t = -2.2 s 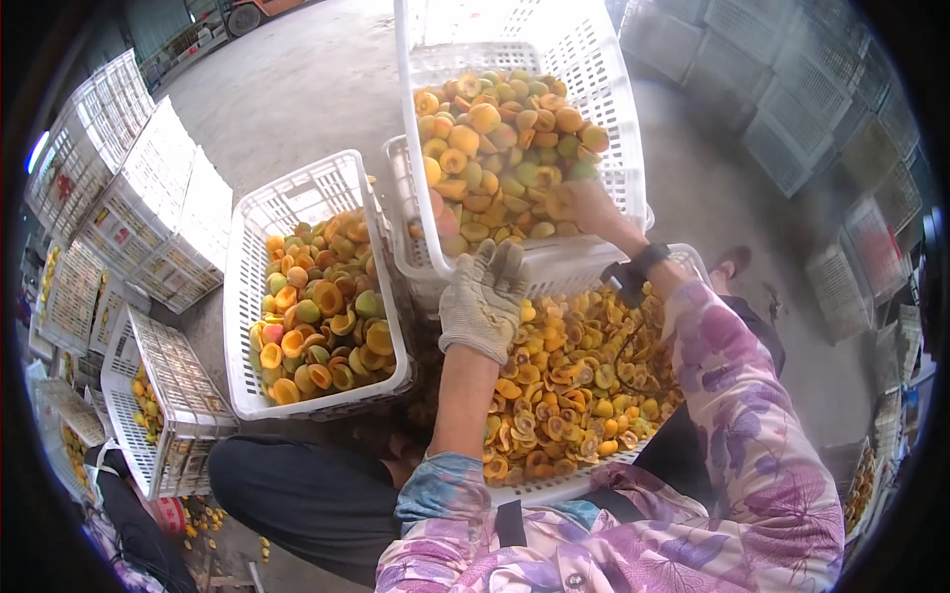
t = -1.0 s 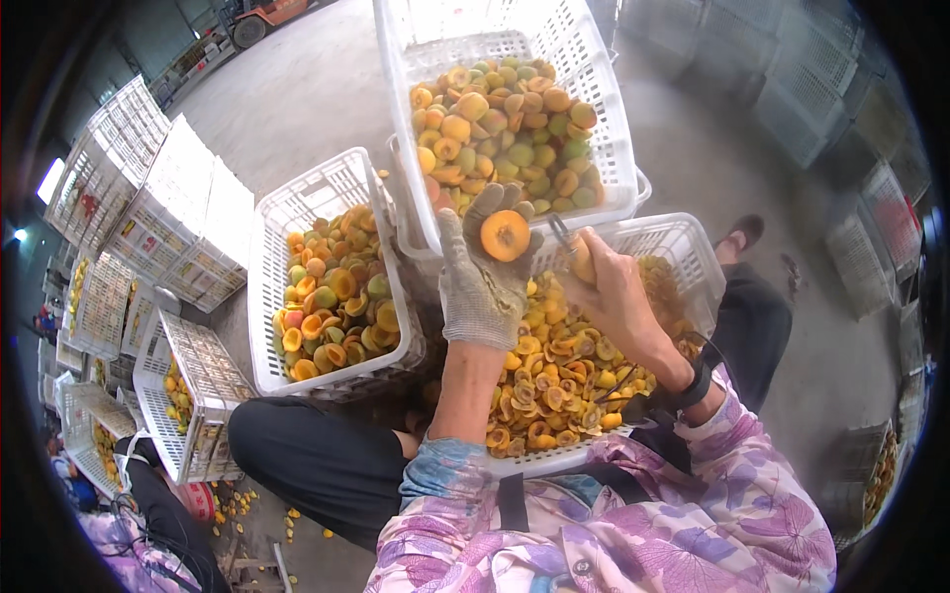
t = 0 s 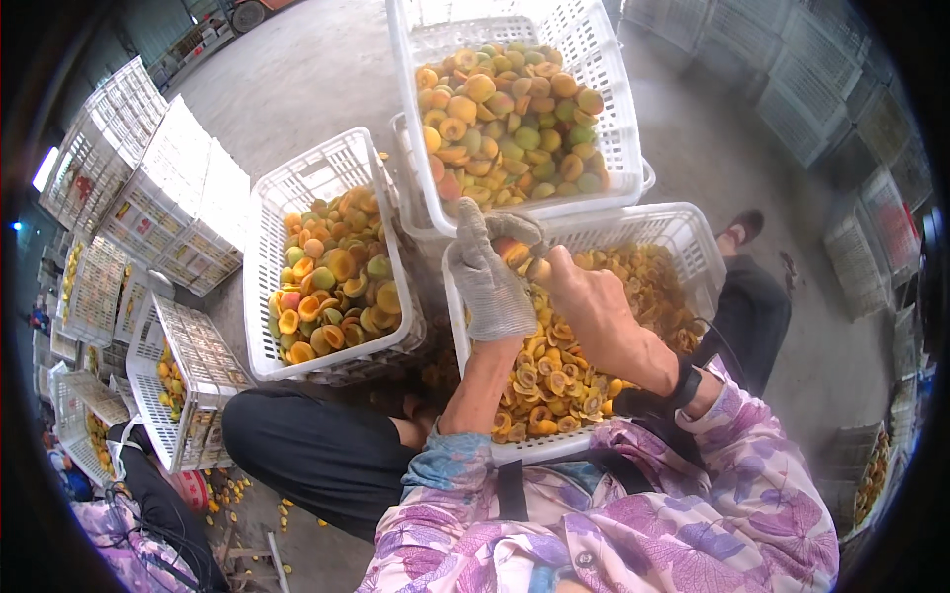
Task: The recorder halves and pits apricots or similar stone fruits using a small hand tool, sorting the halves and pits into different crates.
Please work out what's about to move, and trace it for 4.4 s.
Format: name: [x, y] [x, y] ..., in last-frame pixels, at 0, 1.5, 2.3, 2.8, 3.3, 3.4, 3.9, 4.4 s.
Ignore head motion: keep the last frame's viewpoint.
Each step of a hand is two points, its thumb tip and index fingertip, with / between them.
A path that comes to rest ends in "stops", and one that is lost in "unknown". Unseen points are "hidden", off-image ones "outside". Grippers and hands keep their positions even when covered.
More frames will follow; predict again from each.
wooden-handled pitting tool: [536, 267] [519, 261] [611, 311] [532, 253] [517, 260] [517, 262] [505, 260] [551, 284]
deep orange fruit half: [511, 251] [491, 251] [492, 247] [501, 243] [494, 253] [494, 255] [485, 254] [498, 248]
left hand: [458, 206]/[524, 234] [439, 197]/[481, 221] [476, 201]/[506, 224] [442, 204]/[479, 218] [437, 206]/[472, 226] [438, 207]/[473, 228] [428, 219]/[464, 230] [447, 202]/[474, 225]
right hand: [561, 301]/[559, 270] [551, 296]/[539, 265] [620, 308]/[610, 305] [562, 280]/[553, 256] [558, 292]/[547, 257] [559, 292]/[547, 260] [542, 288]/[537, 260] [564, 295]/[568, 300]

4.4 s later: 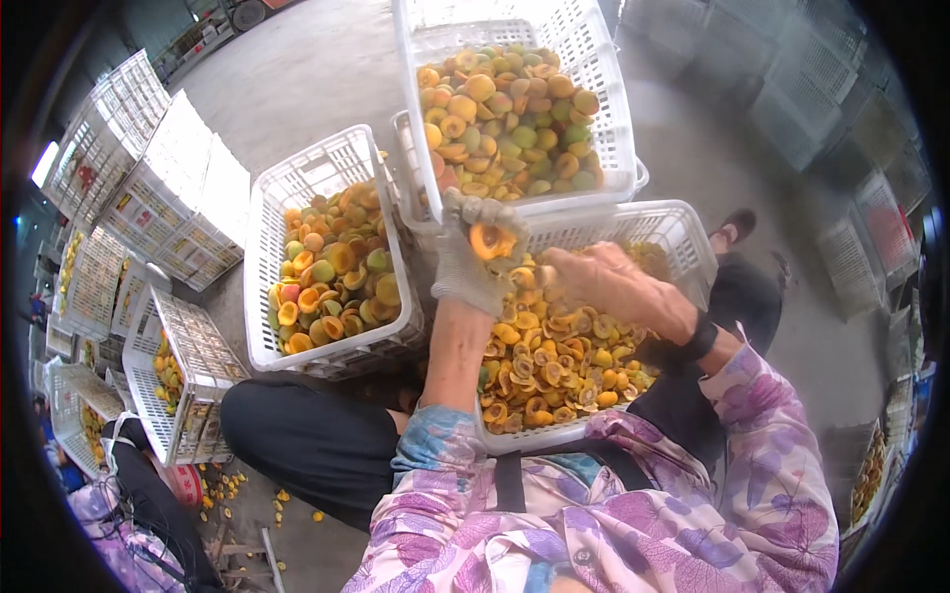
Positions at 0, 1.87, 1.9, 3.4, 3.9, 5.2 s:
wooden-handled pitting tool: [543, 276] [503, 250] [504, 253] hidden hidden [545, 171]
left hand: [443, 196]/[469, 218] [437, 192]/[482, 216] [440, 192]/[487, 218] [384, 223]/[411, 202] [483, 224]/[502, 212] [426, 177]/[455, 163]
right hand: [556, 286]/[559, 292] [520, 283]/[521, 254] [519, 288]/[521, 257] [587, 169]/[592, 165] [461, 117]/[466, 111] [536, 193]/[533, 158]

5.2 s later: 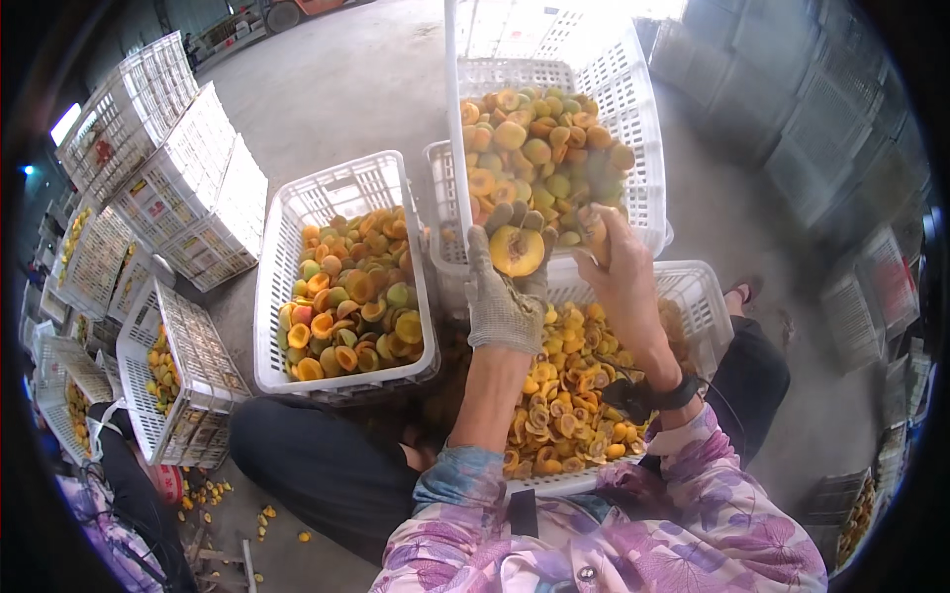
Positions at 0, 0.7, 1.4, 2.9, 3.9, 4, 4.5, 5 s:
wooden-handled pitting tool: [594, 231] [525, 274] [536, 299] hidden [513, 264] [510, 266] [526, 291] [549, 315]
large yellow fruit half: [517, 249] [499, 270] [509, 276] hidden hidden hidden hidden hidden
yellow fruit half: hidden hidden hidden hidden [488, 261] [483, 265] [493, 280] [514, 306]
left hand: [474, 221]/[504, 210] [450, 236]/[497, 231] [480, 224]/[534, 253] [439, 252]/[469, 232] [436, 235]/[476, 224] [434, 237]/[478, 230] [450, 237]/[499, 260] [469, 238]/[507, 271]
right hand: [581, 251]/[584, 217] [546, 305]/[550, 283] [545, 328]/[551, 309] [507, 196]/[514, 190] [538, 293]/[539, 264] [534, 296]/[535, 268] [537, 335]/[537, 314] [549, 344]/[562, 340]

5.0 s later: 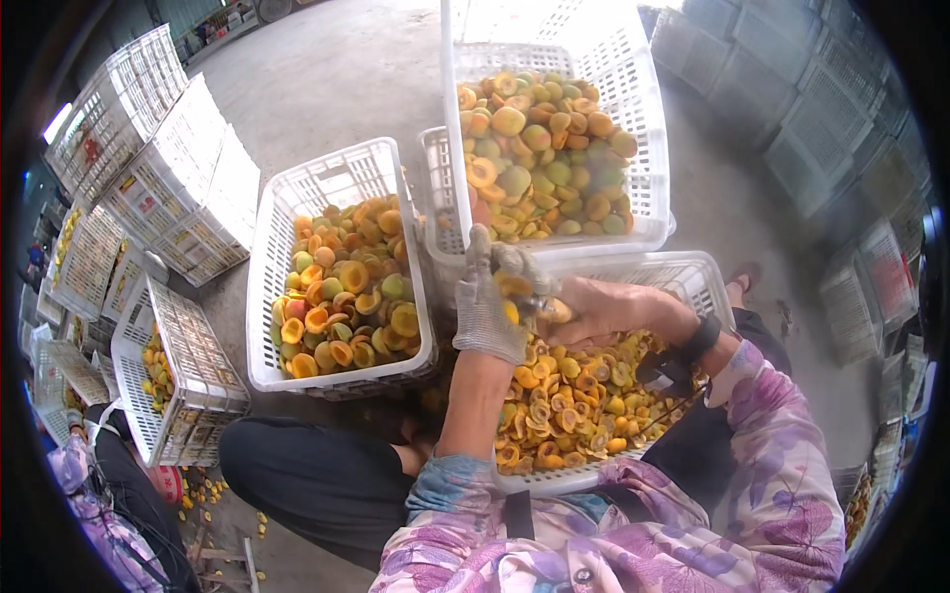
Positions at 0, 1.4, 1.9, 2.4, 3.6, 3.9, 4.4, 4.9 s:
wooden-handled pitting tool: [549, 310] [534, 254] [519, 261] [551, 276] [600, 357] [589, 361] [636, 359] hidden
yellow-orange fruit half: hidden [493, 246] [497, 251] [526, 263] hidden hidden hidden hidden
left hand: [464, 230]/[505, 265] [448, 222]/[480, 210] [464, 235]/[491, 223] [503, 215]/[532, 231] [372, 268]/[364, 259] [364, 281]/[365, 270] [325, 267]/[325, 255] [300, 180]/[297, 169]
right hand: [549, 340]/[562, 335] [544, 275]/[553, 257] [521, 284]/[529, 257] [562, 317]/[561, 307] [613, 376]/[602, 354] [600, 373]/[596, 361] [636, 372]/[628, 349] [593, 195]/[595, 195]

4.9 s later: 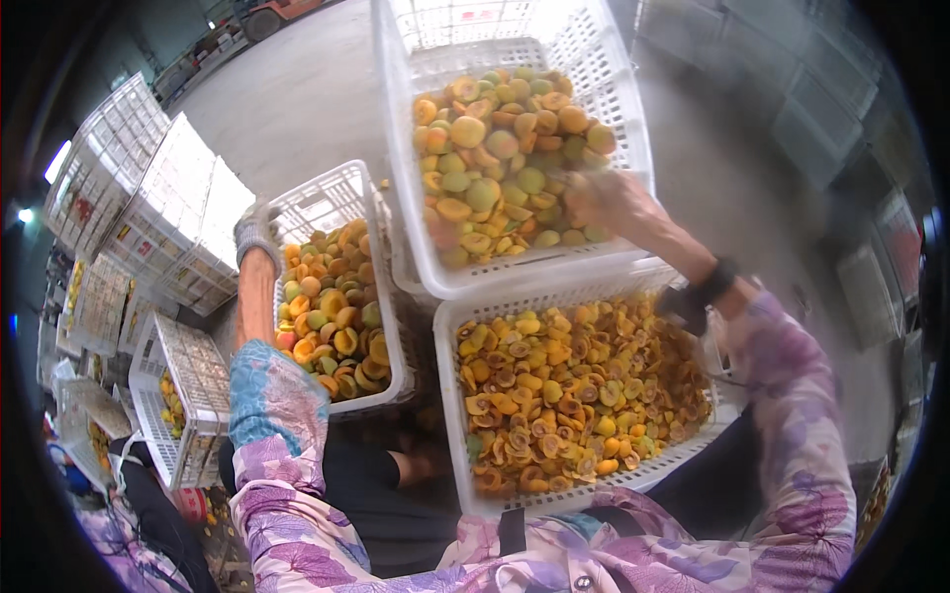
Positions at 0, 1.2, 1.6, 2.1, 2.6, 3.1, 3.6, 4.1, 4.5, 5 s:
wooden-handled pitting tool: hidden [497, 292] [474, 303] [488, 315] [502, 361] [505, 297] [508, 233] [499, 285] [476, 299] [468, 327]
yellow-orange fruit half: hidden [451, 294] [448, 300] [467, 288] [476, 336] hidden hidden hidden hidden hidden
greenish-yellow fruit half: hidden hidden hidden hidden hidden hidden [470, 252] [444, 278] [451, 295] [442, 316]
left hand: [279, 210]/[277, 198] [407, 267]/[441, 251] [400, 267]/[449, 255] [437, 255]/[469, 263] [443, 272]/[483, 308] [322, 306]/[360, 278] [416, 279]/[458, 261] [407, 262]/[433, 245] [408, 270]/[432, 257] [403, 277]/[437, 296]
right hand: [576, 203]/[579, 201] [502, 313]/[505, 275] [497, 338]/[491, 291] [480, 338]/[474, 330] [498, 387]/[495, 381] [508, 211]/[505, 198] [499, 254]/[480, 238] [505, 310]/[503, 281] [491, 330]/[489, 294] [484, 355]/[479, 325]

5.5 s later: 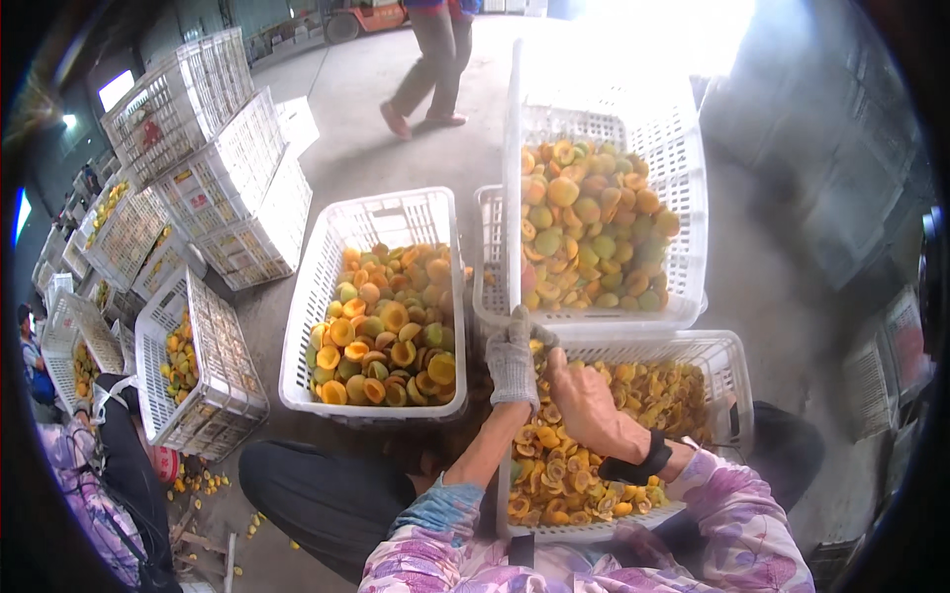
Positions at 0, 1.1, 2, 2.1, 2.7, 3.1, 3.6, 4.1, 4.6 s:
greenish-yellow fruit half: [536, 350] [558, 368] [552, 367] [556, 368] [574, 368] [402, 299] hidden hidden hidden
left hand: [519, 305]/[544, 333] [532, 321]/[546, 352] [531, 301]/[543, 336] [533, 304]/[546, 339] [545, 293]/[563, 331] [367, 297]/[401, 272] [459, 291]/[482, 279] [518, 292]/[541, 288] [650, 335]/[650, 325]
right hand: [553, 394]/[562, 376] [571, 410]/[571, 378] [568, 406]/[570, 375] [568, 405]/[571, 379] [599, 408]/[596, 393] [635, 423]/[630, 417] [595, 208]/[595, 204] [585, 221]/[591, 205] [650, 356]/[655, 325]

